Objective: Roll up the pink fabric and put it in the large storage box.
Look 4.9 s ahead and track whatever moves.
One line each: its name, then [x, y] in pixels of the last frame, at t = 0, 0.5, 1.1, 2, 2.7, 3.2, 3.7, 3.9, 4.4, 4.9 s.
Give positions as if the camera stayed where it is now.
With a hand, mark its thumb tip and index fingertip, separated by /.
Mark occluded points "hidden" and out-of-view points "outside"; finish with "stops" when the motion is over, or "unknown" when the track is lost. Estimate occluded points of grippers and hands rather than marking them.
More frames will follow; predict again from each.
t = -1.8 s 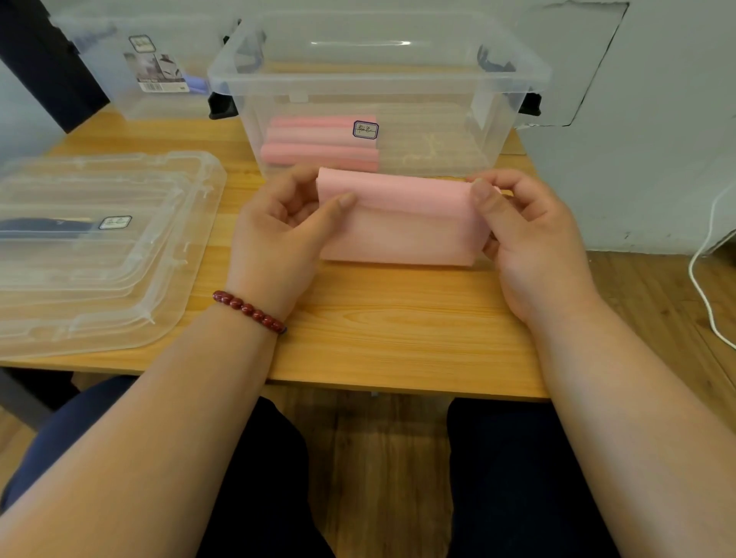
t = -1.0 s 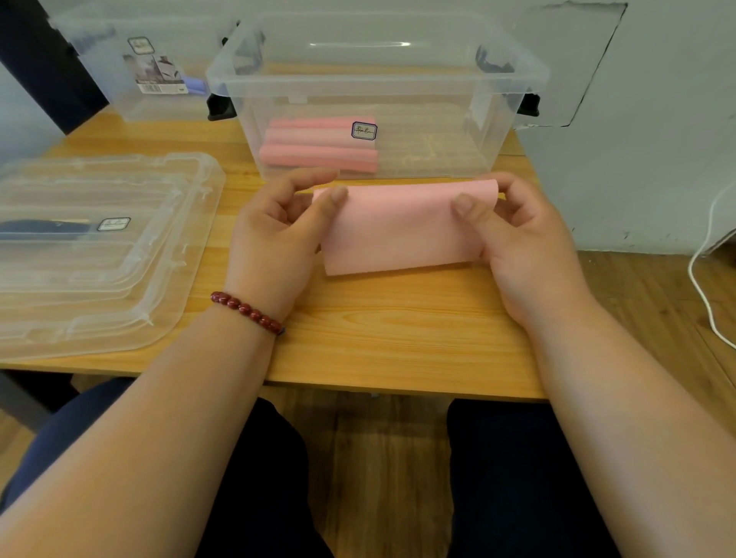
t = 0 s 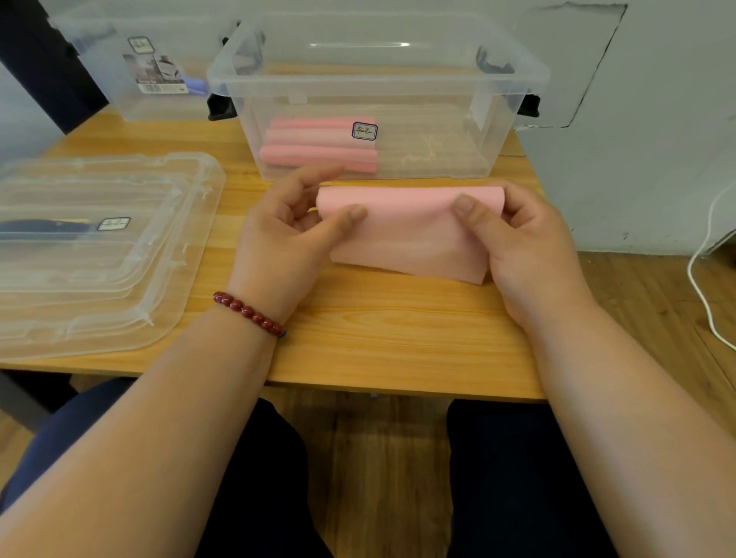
pink fabric sheet: [411, 229] [409, 230] [405, 220] [388, 201] [362, 161] [354, 125] [341, 98] [335, 61] [305, 14] [304, 29]
left hand: [359, 208]/[344, 168] [359, 208]/[348, 177] [351, 206]/[331, 158] [343, 193]/[330, 159] [241, 78]/[249, 53] [241, 82]/[253, 69] [266, 67]/[267, 52] [284, 59]/[277, 41] outside [257, 4]/outside
right hand: [455, 194]/[458, 197] [450, 198]/[457, 195] [433, 216]/[445, 188] [419, 207]/[424, 181] [398, 164]/[402, 146] [391, 126]/[393, 103] [377, 96]/[378, 68] [371, 60]/[371, 28] [332, 10]/outside [345, 20]/[335, 21]

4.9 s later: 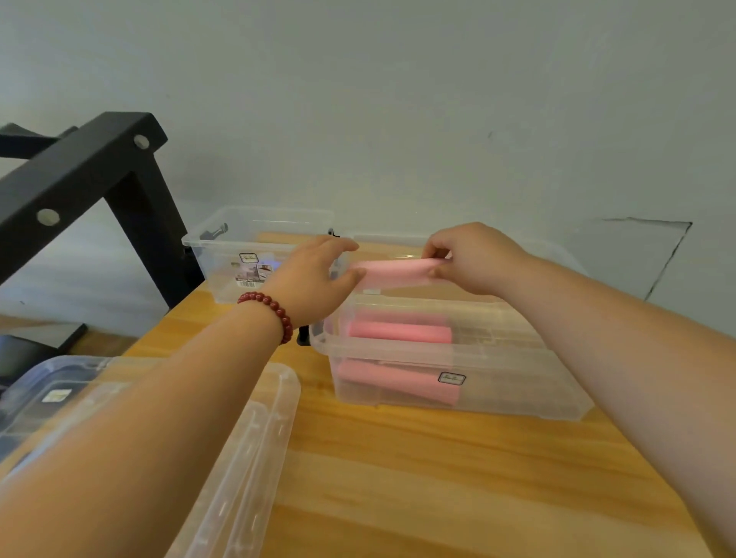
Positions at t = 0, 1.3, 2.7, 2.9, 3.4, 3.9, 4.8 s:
pink fabric sheet: [398, 273] [386, 295] [385, 296] [379, 292] stops
left hand: [362, 264]/[358, 240] [354, 276]/[363, 252] [353, 276]/[363, 257] stops
right hand: [436, 265]/[425, 263] [419, 293]/[413, 291] [400, 302]/[394, 290] [386, 332]/[386, 319] [392, 323]/[384, 313] [393, 320]/[384, 311] [395, 333]/[385, 322]

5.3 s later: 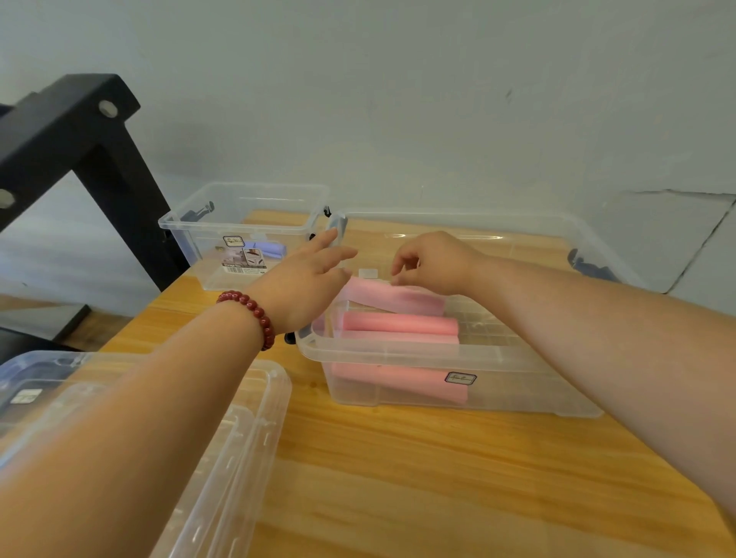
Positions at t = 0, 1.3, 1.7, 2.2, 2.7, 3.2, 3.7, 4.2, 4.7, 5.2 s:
left hand: [347, 264]/[360, 243] [347, 262]/[360, 245] [348, 263]/[360, 246] [347, 263]/[360, 246] [347, 263]/[360, 246] [347, 263]/[360, 246] [347, 264]/[359, 246] [327, 268]/[359, 242] [335, 249]/[345, 233] [332, 335]/[345, 303]
right hand: [390, 279]/[391, 275] [415, 310]/[410, 291] [411, 308]/[405, 297] [412, 306]/[405, 291] [405, 304]/[402, 293] [404, 311]/[398, 299] [405, 314]/[396, 300] [401, 322]/[390, 289] [390, 262]/[388, 251] [393, 322]/[384, 309]

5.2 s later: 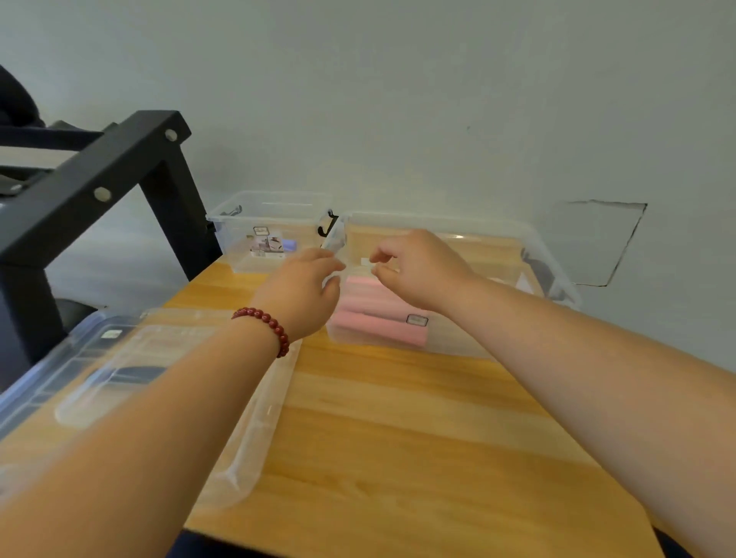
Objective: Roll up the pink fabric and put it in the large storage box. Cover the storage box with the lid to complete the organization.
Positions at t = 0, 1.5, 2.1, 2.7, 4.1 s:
small clear lid: [132, 380] [132, 380] [132, 380] [180, 372] [259, 194]
left hand: [335, 270]/[344, 257] [354, 372]/[348, 366] [252, 350]/[259, 322] [135, 345]/[141, 320] [203, 192]/[215, 169]
right hand: [373, 262]/[368, 259] [365, 390]/[370, 380] [325, 348]/[325, 329] [215, 348]/[225, 318] [262, 178]/[287, 175]

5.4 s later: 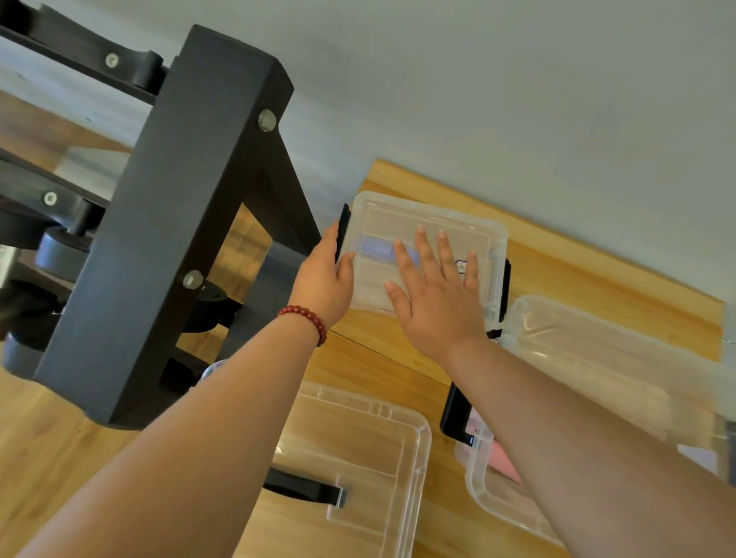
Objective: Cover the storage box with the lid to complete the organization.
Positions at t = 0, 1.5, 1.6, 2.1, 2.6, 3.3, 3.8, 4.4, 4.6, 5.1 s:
small clear lid: [422, 259] [384, 246] [385, 246] [389, 254] stops
large clear lid with black handle: [322, 483] [322, 483] [322, 483] [322, 483] [286, 495] [363, 528] [592, 461] [645, 444] [648, 448] [648, 449]
left hand: [350, 248]/[346, 214] [410, 249]/[402, 208] [410, 249]/[402, 211] [289, 409]/[293, 373] [255, 486]/[253, 439] [219, 545]/[226, 482] [452, 481]/[441, 416] [511, 435]/[496, 401] [510, 435]/[491, 401] [512, 436]/[468, 384]
right hand: [391, 279]/[398, 235] [459, 260]/[484, 235] [458, 263]/[482, 239] [358, 425]/[366, 384] [290, 528]/[296, 500] outside [619, 516]/[622, 483] [655, 477]/[658, 420] [639, 493]/[636, 416] [583, 474]/[606, 411]

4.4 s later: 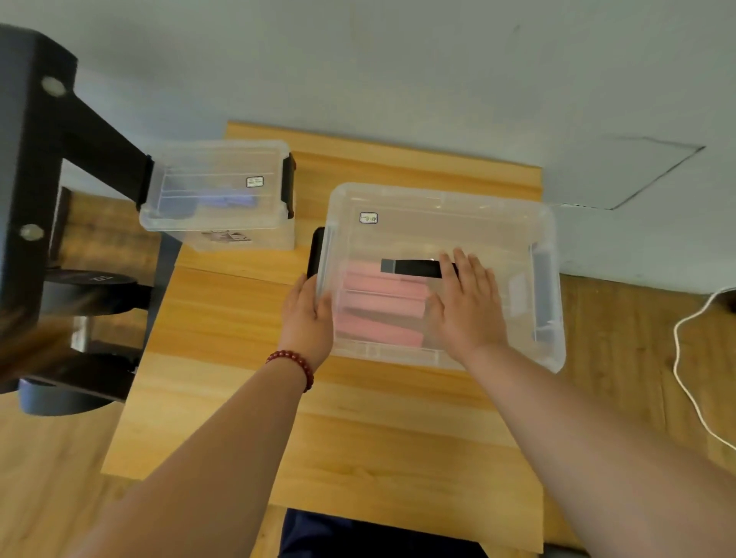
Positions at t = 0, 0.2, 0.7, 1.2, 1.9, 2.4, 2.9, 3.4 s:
large clear lid with black handle: [439, 274] [438, 274] [437, 274] [440, 274] [434, 273] [408, 257] [408, 251] [405, 250]
large clear storage box: [439, 285] [439, 285] [438, 283] [439, 283] [427, 280] [396, 264] [395, 258] [393, 257]
left hand: [323, 289]/[321, 274] [324, 290]/[320, 276] [325, 290]/[290, 264] [323, 289]/[304, 269] [427, 285]/[417, 242] [403, 275]/[391, 237] [403, 270]/[391, 232] [402, 269]/[390, 232]
right hand: [429, 287]/[443, 252] [404, 295]/[419, 251] [379, 300]/[399, 255] [380, 298]/[398, 253] [467, 294]/[488, 252] [503, 276]/[541, 246] [523, 270]/[546, 245] [521, 278]/[529, 243]

